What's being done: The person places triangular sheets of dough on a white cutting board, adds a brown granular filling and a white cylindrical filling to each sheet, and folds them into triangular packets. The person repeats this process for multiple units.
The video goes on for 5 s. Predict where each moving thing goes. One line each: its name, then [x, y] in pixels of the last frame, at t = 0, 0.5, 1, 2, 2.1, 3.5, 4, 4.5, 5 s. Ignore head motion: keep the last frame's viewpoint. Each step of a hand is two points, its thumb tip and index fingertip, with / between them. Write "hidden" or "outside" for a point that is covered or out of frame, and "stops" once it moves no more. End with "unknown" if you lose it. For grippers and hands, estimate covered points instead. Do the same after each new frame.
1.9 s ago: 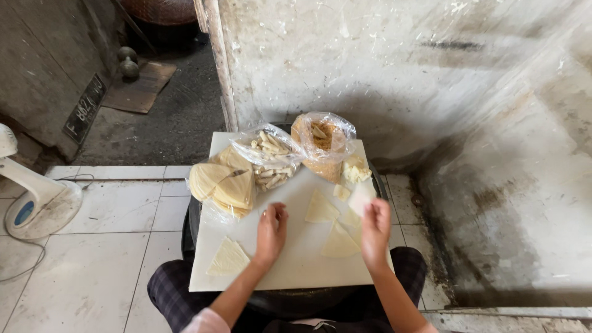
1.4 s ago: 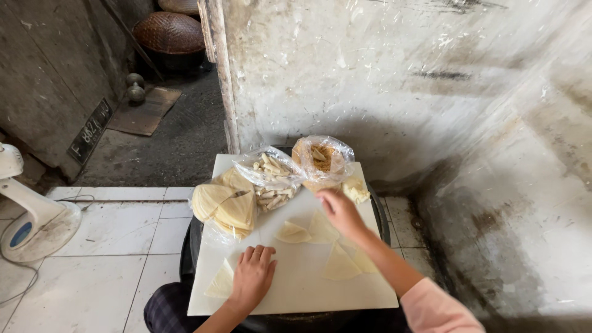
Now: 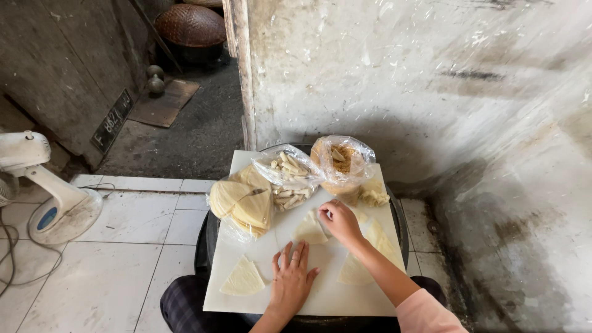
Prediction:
small dough scrap scoop: [338, 155] [340, 153] [337, 145] [346, 154] [347, 153] [344, 156] [349, 164] [317, 230] [307, 237]
left hand: [318, 268]/[304, 242] [315, 258]/[306, 241] [298, 242]/[287, 236] [293, 246]/[289, 238] stops
right hand: [320, 211]/[321, 209] [344, 150]/[342, 146] [344, 145]/[347, 144] [355, 151]/[353, 148] [355, 150]/[353, 147] [351, 154]/[352, 151] [355, 165]/[355, 162] [323, 227]/[324, 223] [319, 239]/[312, 233]

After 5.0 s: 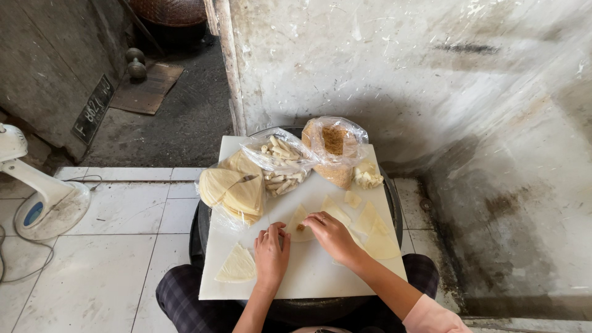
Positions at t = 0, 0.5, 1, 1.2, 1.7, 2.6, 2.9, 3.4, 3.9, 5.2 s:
small dough scrap scoop: [302, 226] [304, 227] [308, 224] [306, 228] [344, 146] [334, 147] stops
left hand: [288, 235]/[283, 226] [288, 236]/[282, 226] [287, 238]/[284, 229] [288, 240]/[286, 230] [289, 239]/[285, 228] [287, 239]/[285, 228] [287, 240]/[284, 229] [281, 234]/[280, 227] [288, 239]/[284, 228] [292, 249]/[291, 238]
right hand: [314, 227]/[306, 221] [316, 232]/[307, 227] [319, 232]/[313, 227] [319, 235]/[313, 231] [354, 147]/[353, 141] [326, 242]/[302, 226] [327, 246]/[303, 230] [319, 257]/[299, 238] [326, 257]/[303, 235] [309, 238]/[312, 230]

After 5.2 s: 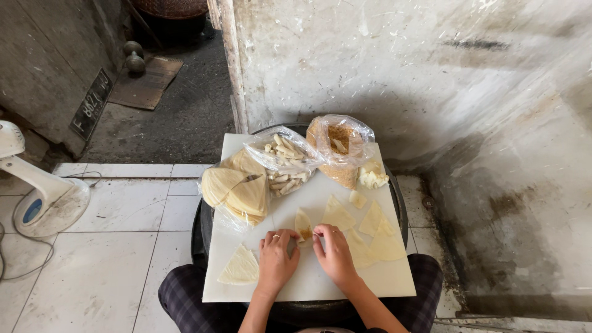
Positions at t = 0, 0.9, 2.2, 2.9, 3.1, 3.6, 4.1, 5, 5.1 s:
triangular dough sheet: [303, 228] [303, 223] [304, 237] [291, 229] [296, 228] [302, 231] [335, 185] hidden hidden
left hand: [296, 249]/[296, 238] [296, 235]/[296, 232] [296, 242]/[296, 243] [286, 240]/[280, 235] [284, 240]/[278, 233] [289, 242]/[280, 236] [292, 247]/[285, 240] [301, 253]/[296, 252] [301, 252]/[297, 252]
right hand: [314, 238]/[317, 230] [316, 235]/[308, 229] [318, 239]/[310, 237] [306, 227]/[294, 209] [307, 223]/[293, 211] [304, 234]/[297, 221] [342, 193]/[348, 192] [331, 228]/[330, 225] [331, 226]/[332, 223]

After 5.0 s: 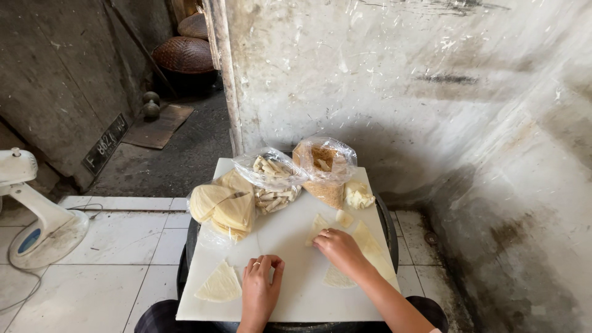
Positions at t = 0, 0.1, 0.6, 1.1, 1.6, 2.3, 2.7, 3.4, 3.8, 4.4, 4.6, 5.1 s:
triangular dough sheet: [319, 228] [319, 226] [334, 205] [295, 238] stops
small dough scrap scoop: [323, 165] [323, 165] [323, 165] [323, 165] [323, 165] [324, 162] [325, 162] [325, 151] [329, 153] [323, 158] [324, 157] [328, 149]
left hand: [281, 265]/[277, 263] [282, 264]/[278, 264] [282, 262]/[277, 261] [281, 261]/[276, 253] [299, 266]/[279, 240] [285, 247]/[279, 243] stops
right hand: [317, 245]/[316, 242] [317, 243]/[318, 240] [338, 193]/[336, 194] [303, 221]/[299, 215] [327, 203]/[324, 197] [328, 165]/[331, 161] [325, 165]/[332, 165] [329, 156]/[332, 156] [337, 154]/[336, 152] [328, 156]/[325, 156] [329, 153]/[328, 154] [338, 150]/[335, 146]

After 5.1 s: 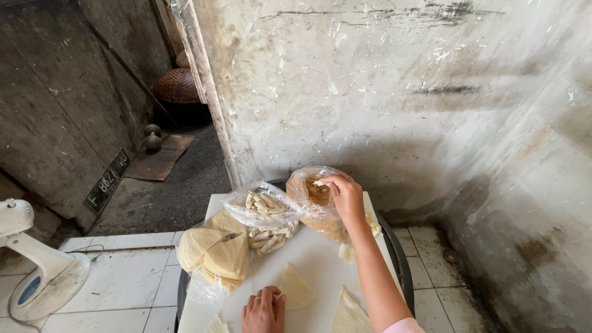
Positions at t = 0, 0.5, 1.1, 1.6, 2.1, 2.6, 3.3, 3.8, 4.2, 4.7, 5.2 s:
small dough scrap scoop: [319, 183] [323, 182] [325, 188] [322, 185] [324, 183] [323, 185] [325, 186] [321, 187] [314, 196] [319, 190] [322, 192]
left hand: [282, 297]/[276, 291] [283, 296]/[277, 291] [288, 277]/[282, 270] [317, 192]/[313, 183] [317, 190]/[314, 184] [316, 186]/[312, 185] [188, 209]/[186, 208] [139, 283]/[127, 281] [300, 210]/[296, 201] [315, 193]/[312, 188] [315, 205]/[304, 192]

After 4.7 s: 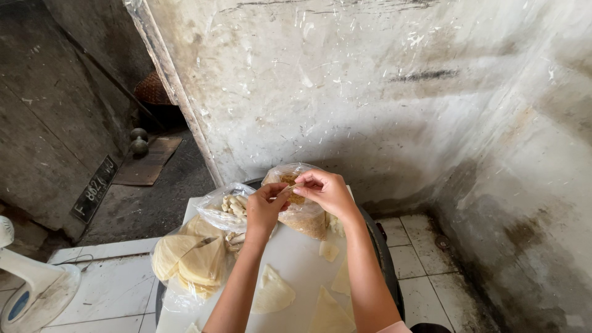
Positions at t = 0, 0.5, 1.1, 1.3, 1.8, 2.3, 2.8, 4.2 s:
left hand: [287, 191]/[285, 185] [286, 204]/[274, 191] [255, 309]/[249, 301] [258, 309]/[253, 303] [258, 309]/[253, 301] [259, 307]/[254, 300] [259, 308]/[255, 302] [258, 306]/[249, 296]

